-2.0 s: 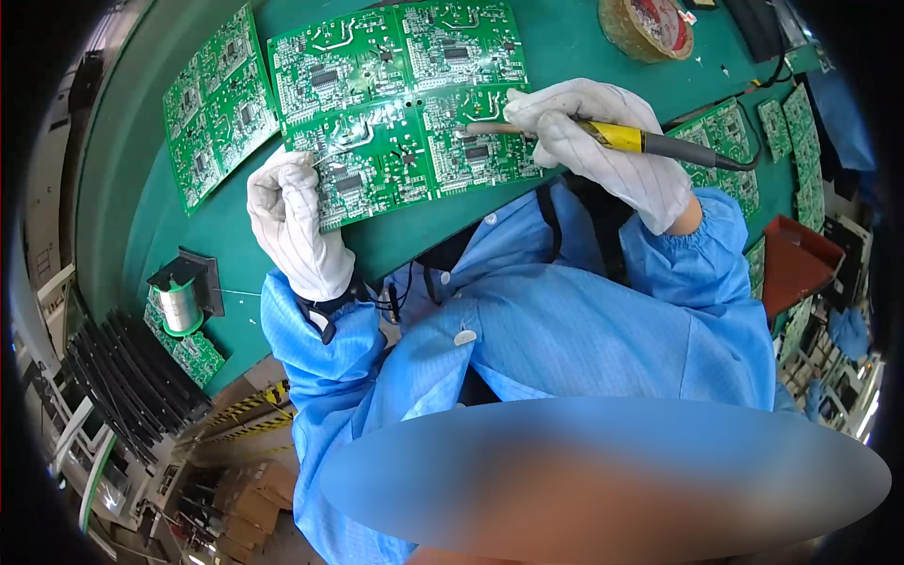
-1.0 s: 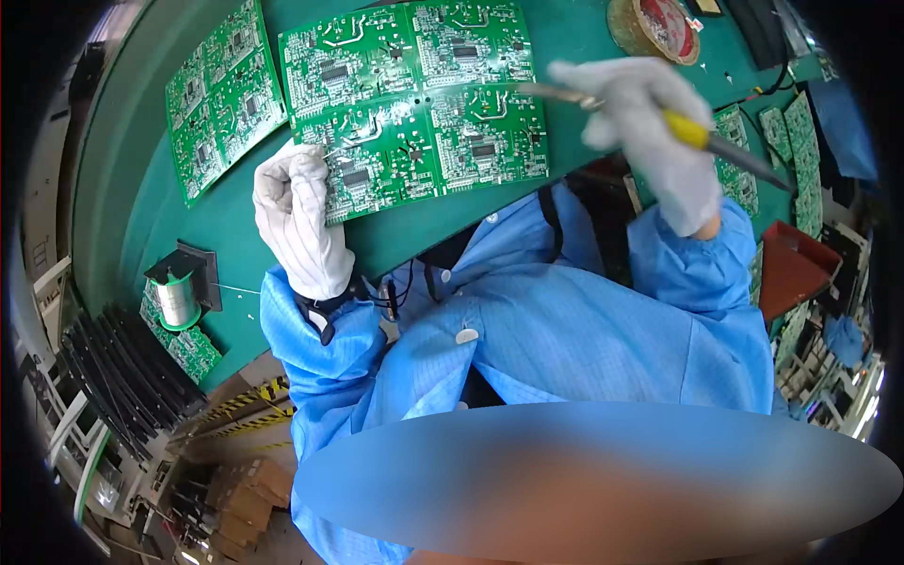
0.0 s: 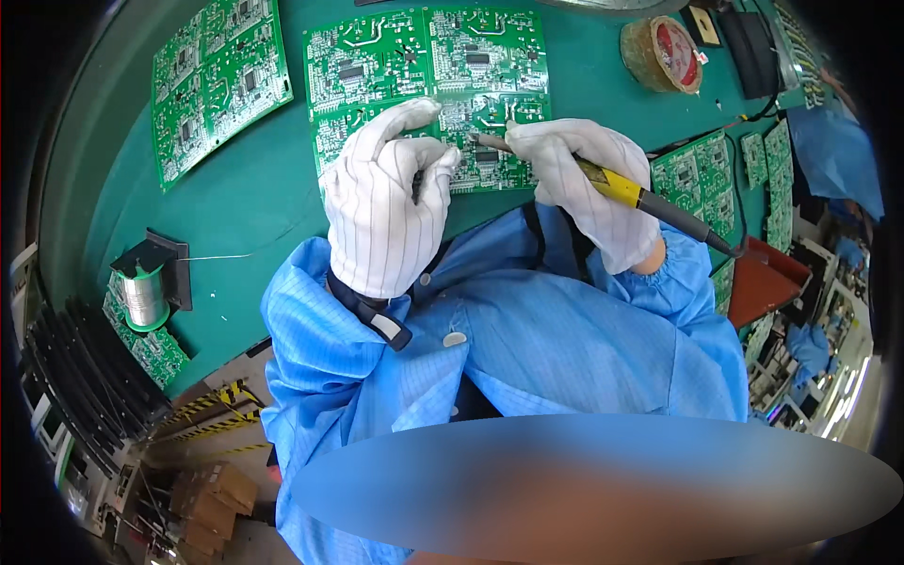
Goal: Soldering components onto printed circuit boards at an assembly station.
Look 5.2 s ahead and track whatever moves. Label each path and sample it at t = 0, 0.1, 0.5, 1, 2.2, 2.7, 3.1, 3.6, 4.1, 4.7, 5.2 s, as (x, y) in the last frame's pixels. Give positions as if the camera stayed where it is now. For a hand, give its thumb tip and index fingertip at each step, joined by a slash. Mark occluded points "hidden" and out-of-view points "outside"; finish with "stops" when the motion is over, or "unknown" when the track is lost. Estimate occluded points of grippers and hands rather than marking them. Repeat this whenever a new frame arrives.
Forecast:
yellow and black soldering iron: (616, 186) (615, 184) (613, 184) (615, 180) (619, 160) (707, 145) (631, 179) (622, 172) (628, 170) (710, 137) (622, 161)
right hand: (533, 159)/(521, 143) (531, 156)/(522, 142) (524, 153)/(518, 142) (524, 154)/(523, 139) (523, 142)/(520, 128) (684, 95)/(688, 73) (550, 148)/(542, 135) (531, 143)/(528, 138) (541, 140)/(534, 134) (701, 93)/(694, 74) (536, 138)/(527, 125)

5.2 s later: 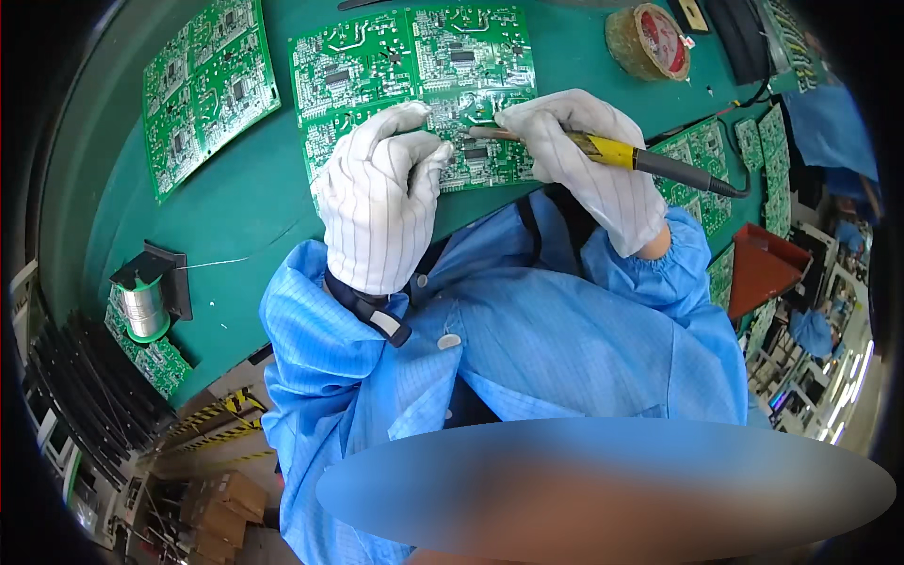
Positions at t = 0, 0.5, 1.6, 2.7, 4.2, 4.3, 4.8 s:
yellow and black soldering iron: (612, 151) (611, 151) (650, 132) (604, 119) (620, 135) (610, 130) (595, 127)
right hand: (524, 132)/(514, 120) (523, 128)/(519, 126) (540, 110)/(518, 92) (527, 123)/(507, 111) (530, 128)/(525, 114) (514, 121)/(514, 110) (503, 123)/(513, 116)

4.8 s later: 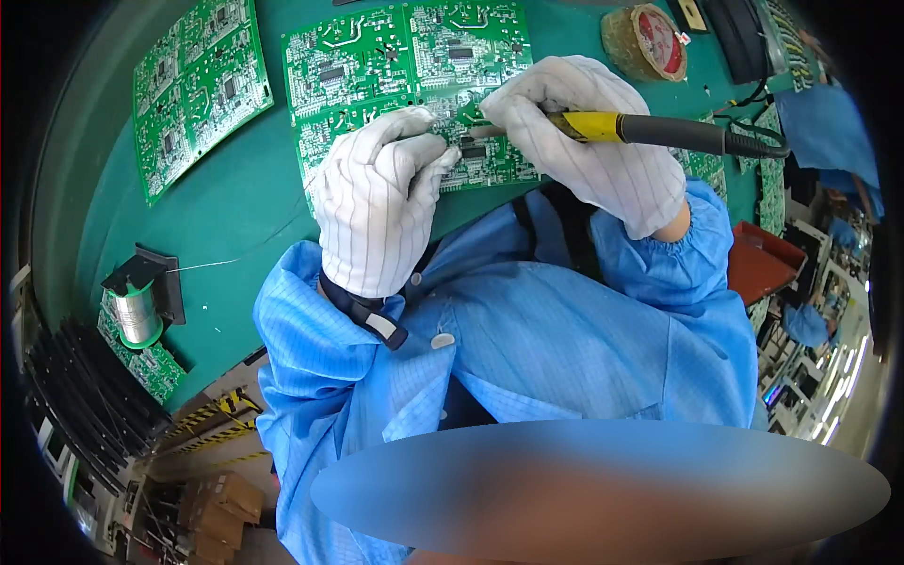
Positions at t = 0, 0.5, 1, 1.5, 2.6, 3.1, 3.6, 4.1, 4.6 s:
yellow and black soldering iron: (596, 127) (662, 133) (746, 179) (604, 138) (727, 155) (623, 153) (611, 150) (736, 160) (636, 163)
right hand: (502, 122)/(513, 115) (578, 107)/(570, 97) (693, 120)/(673, 89) (510, 130)/(521, 118) (696, 95)/(690, 74) (533, 140)/(539, 128) (522, 144)/(530, 130) (696, 96)/(690, 71) (550, 152)/(544, 129)

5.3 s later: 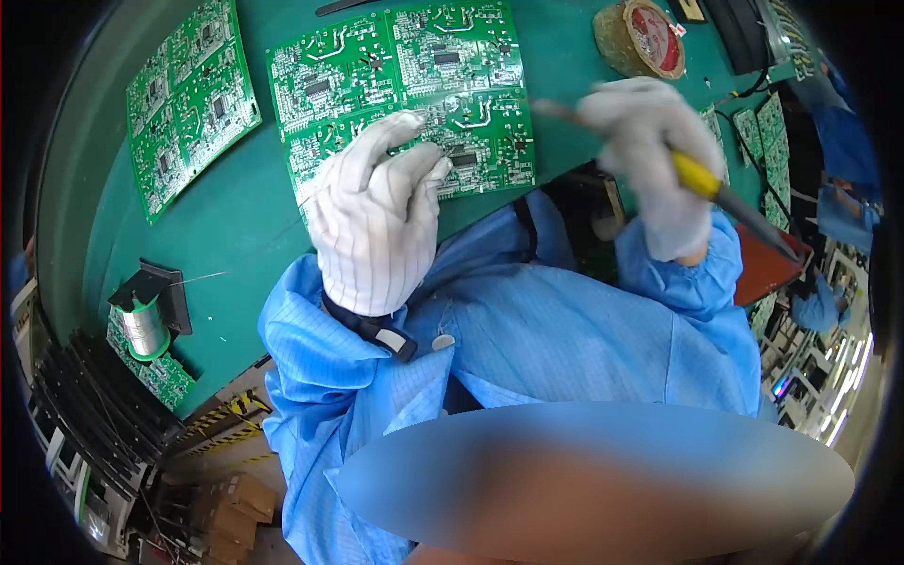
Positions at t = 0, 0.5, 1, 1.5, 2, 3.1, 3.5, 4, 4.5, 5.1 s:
yellow and black soldering iron: (692, 174) (720, 159) (614, 129) (609, 129) (610, 132) (650, 175) (612, 141) (623, 141) (627, 140) (696, 131)
green four-board circuit panel: (403, 100) (403, 100) (403, 100) (403, 100) (403, 100) (403, 100) (403, 100) (403, 100) (403, 100) (464, 83)
thin silver solder wire: (254, 258) (256, 256) (249, 252) (251, 252) (251, 250) (216, 315) (220, 320) (231, 336) (230, 346) (268, 316)
left hand: (427, 167)/(429, 149) (420, 167)/(418, 157) (423, 167)/(428, 158) (423, 167)/(429, 160) (431, 165)/(434, 154) (307, 183)/(301, 176) (292, 190)/(295, 182) (280, 211)/(283, 200) (285, 216)/(275, 205) (374, 187)/(364, 175)
right hand: (611, 133)/(606, 118) (641, 117)/(620, 107) (523, 142)/(513, 117) (522, 143)/(516, 120) (528, 142)/(515, 122) (609, 133)/(603, 95) (569, 113)/(566, 84) (596, 108)/(574, 77) (593, 107)/(575, 74) (675, 92)/(675, 59)

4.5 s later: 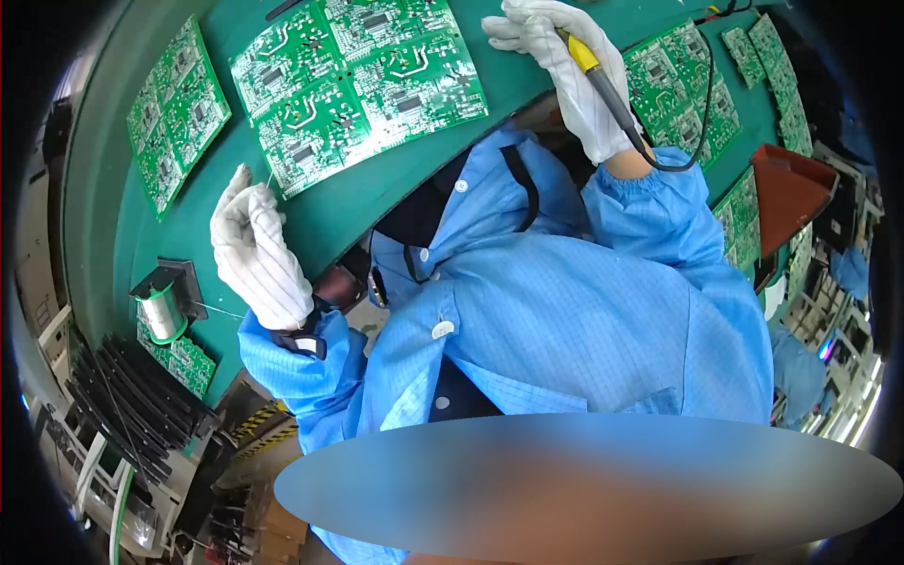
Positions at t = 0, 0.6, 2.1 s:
yellow and black soldering iron: (582, 55) (656, 30) (468, 20)
green four-board circuit panel: (352, 73) (398, 40) (381, 43)
thin silver solder wire: (226, 314) (260, 285) (273, 249)
left hand: (262, 191)/(260, 186) (335, 150)/(333, 144) (363, 144)/(346, 143)
right hand: (530, 28)/(511, 5) outside (429, 75)/(384, 69)

